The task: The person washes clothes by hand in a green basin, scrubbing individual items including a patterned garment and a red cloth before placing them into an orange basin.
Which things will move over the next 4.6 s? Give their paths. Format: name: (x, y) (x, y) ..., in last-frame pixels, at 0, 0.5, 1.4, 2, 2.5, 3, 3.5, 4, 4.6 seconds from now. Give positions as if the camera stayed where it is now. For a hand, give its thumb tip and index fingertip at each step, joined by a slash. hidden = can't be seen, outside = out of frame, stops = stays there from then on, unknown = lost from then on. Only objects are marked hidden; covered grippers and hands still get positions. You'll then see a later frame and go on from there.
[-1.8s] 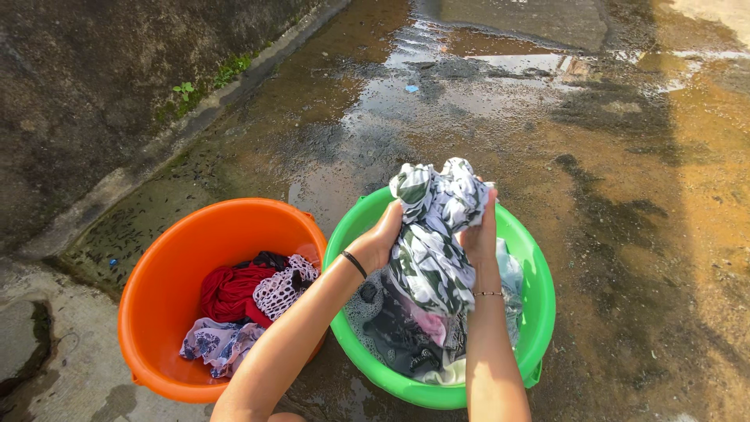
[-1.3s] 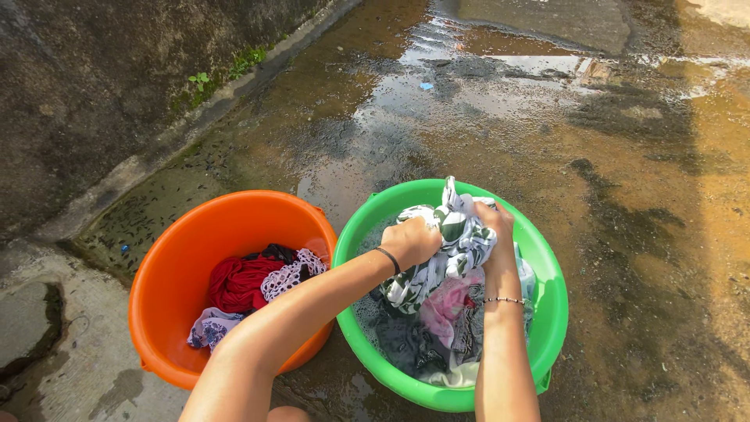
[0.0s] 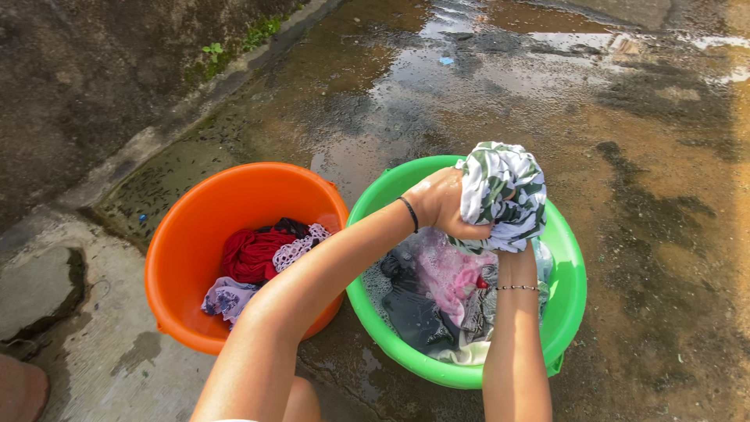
white and dark green leaf-print garment: (502, 195) (351, 176) (284, 242) stops
pink and white tie-dye garment: (450, 273) (450, 273) (450, 273) (450, 273) (463, 269) (486, 250) (469, 212) (478, 252) (460, 256)
left hand: (486, 231)/(504, 199) (325, 208)/(325, 192) (297, 234)/(289, 221) (376, 177)/(376, 167) (448, 267)/(458, 254) (483, 203)/(475, 206) (453, 164)/(460, 160) (461, 168)/(455, 198) (450, 222)/(443, 219)
right hand: (519, 178)/(488, 173) (386, 168)/(389, 167) (307, 271)/(302, 232) (368, 207)/(378, 170) (477, 281)/(473, 257) (510, 191)/(511, 195) (472, 212)/(473, 199) (490, 237)/(475, 236) (484, 271)/(490, 258)

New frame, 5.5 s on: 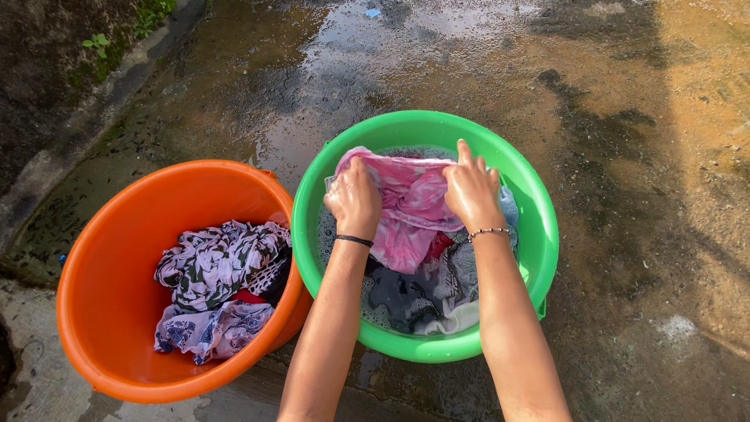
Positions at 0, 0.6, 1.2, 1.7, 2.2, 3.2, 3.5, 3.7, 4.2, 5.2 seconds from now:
pink and white tie-dye garment: (405, 205) (430, 157) (371, 145) (447, 98) (459, 78) (401, 202) (407, 197) (420, 178) (405, 201) (413, 195)
left hand: (360, 177)/(359, 162) (393, 152)/(381, 108) (385, 145)/(364, 125) (393, 172)/(408, 135) (416, 166)/(410, 186) (404, 169)/(395, 183) (378, 151)/(390, 157) (364, 130)/(387, 132) (401, 150)/(393, 119) (351, 137)/(333, 104)
right hand: (454, 173)/(443, 173) (481, 126)/(489, 144) (375, 200)/(397, 145) (475, 42)/(491, 6) outside (412, 202)/(418, 197) (446, 185)/(438, 185) (476, 160)/(470, 155) (402, 169)/(401, 157) (484, 145)/(509, 123)

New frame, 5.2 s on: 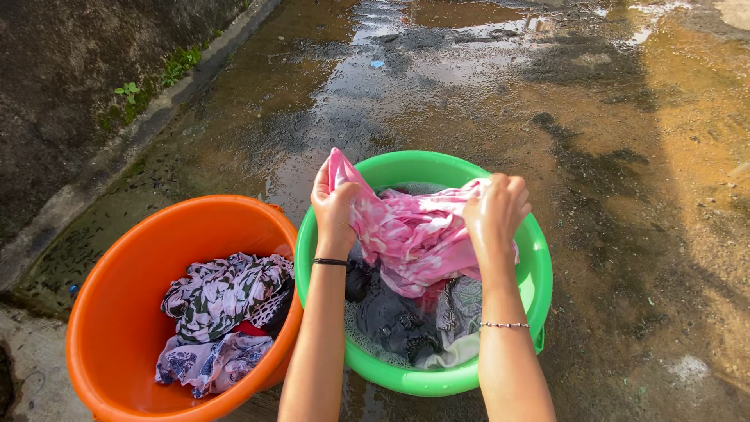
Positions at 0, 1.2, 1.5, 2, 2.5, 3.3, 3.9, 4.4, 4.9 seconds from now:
pink and white tie-dye garment: (412, 234) (416, 234) (405, 245) (412, 240) (412, 244) (406, 230) (408, 223) (402, 205) (416, 188)
left hand: (356, 181)/(340, 152) (339, 181)/(352, 176) (315, 173)/(328, 173) (377, 203)/(351, 200) (396, 205)/(367, 220) (351, 182)/(359, 188) (410, 191)/(403, 196) (427, 203)/(434, 208) (441, 253)/(406, 222)
right hand: (477, 189)/(499, 169) (486, 189)/(500, 182) (415, 207)/(421, 211) (450, 211)/(459, 222) (427, 192)/(433, 200) (457, 170)/(466, 171) (435, 198)/(448, 190) unknown

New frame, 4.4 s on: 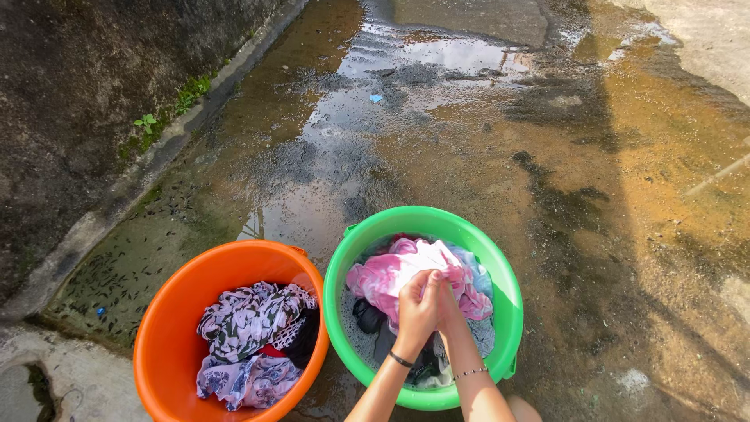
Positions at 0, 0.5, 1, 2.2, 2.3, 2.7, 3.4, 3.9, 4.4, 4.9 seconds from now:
pink and white tie-dye garment: (416, 275) (431, 275) (440, 307) (439, 324) (437, 326) (437, 324) (428, 318) (431, 317) (438, 326) (437, 326)
left hand: (436, 277)/(441, 278) (449, 327)/(423, 299) (459, 344)/(461, 347) (416, 296)/(423, 298) (427, 304)/(428, 309) (428, 328)/(423, 325) (430, 334)/(432, 338) (418, 289)/(407, 283) (417, 305)/(420, 307) (417, 297)/(411, 295)

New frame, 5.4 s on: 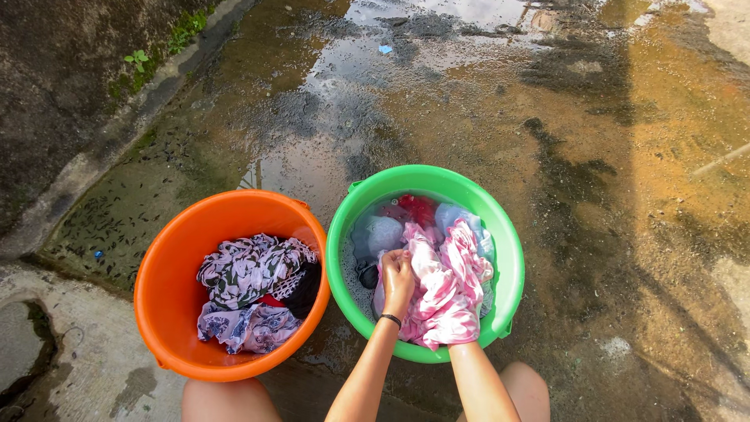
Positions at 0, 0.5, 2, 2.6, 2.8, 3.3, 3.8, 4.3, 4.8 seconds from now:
pink and white tie-dye garment: (437, 284) (437, 285) (444, 276) (436, 276) (417, 257) (436, 245) (422, 242) (411, 257) (423, 247)
left hand: (406, 252)/(405, 255) (402, 252)/(408, 253) (435, 270)/(430, 279) (416, 259)/(421, 248) (368, 218)/(365, 215) (389, 223)/(381, 214) (397, 257)/(397, 246) (397, 280)/(391, 278) (417, 232)/(404, 215)

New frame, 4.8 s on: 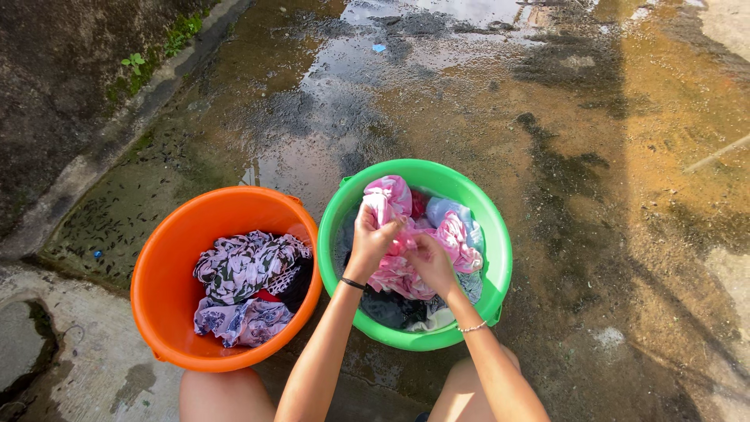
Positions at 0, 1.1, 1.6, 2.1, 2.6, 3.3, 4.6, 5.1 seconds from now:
left hand: (403, 222)/(390, 206) (401, 225)/(374, 200) (375, 214)/(369, 197) (387, 238)/(366, 247) (412, 241)/(398, 246) (372, 219)/(343, 183) (407, 255)/(398, 266) (411, 259)/(406, 277)
right hand: (403, 252)/(412, 237) (441, 238)/(442, 232) (404, 256)/(407, 240) (427, 236)/(423, 229) (416, 248)/(418, 233) (445, 298)/(434, 285) (417, 241)/(413, 237) (435, 241)/(426, 232)

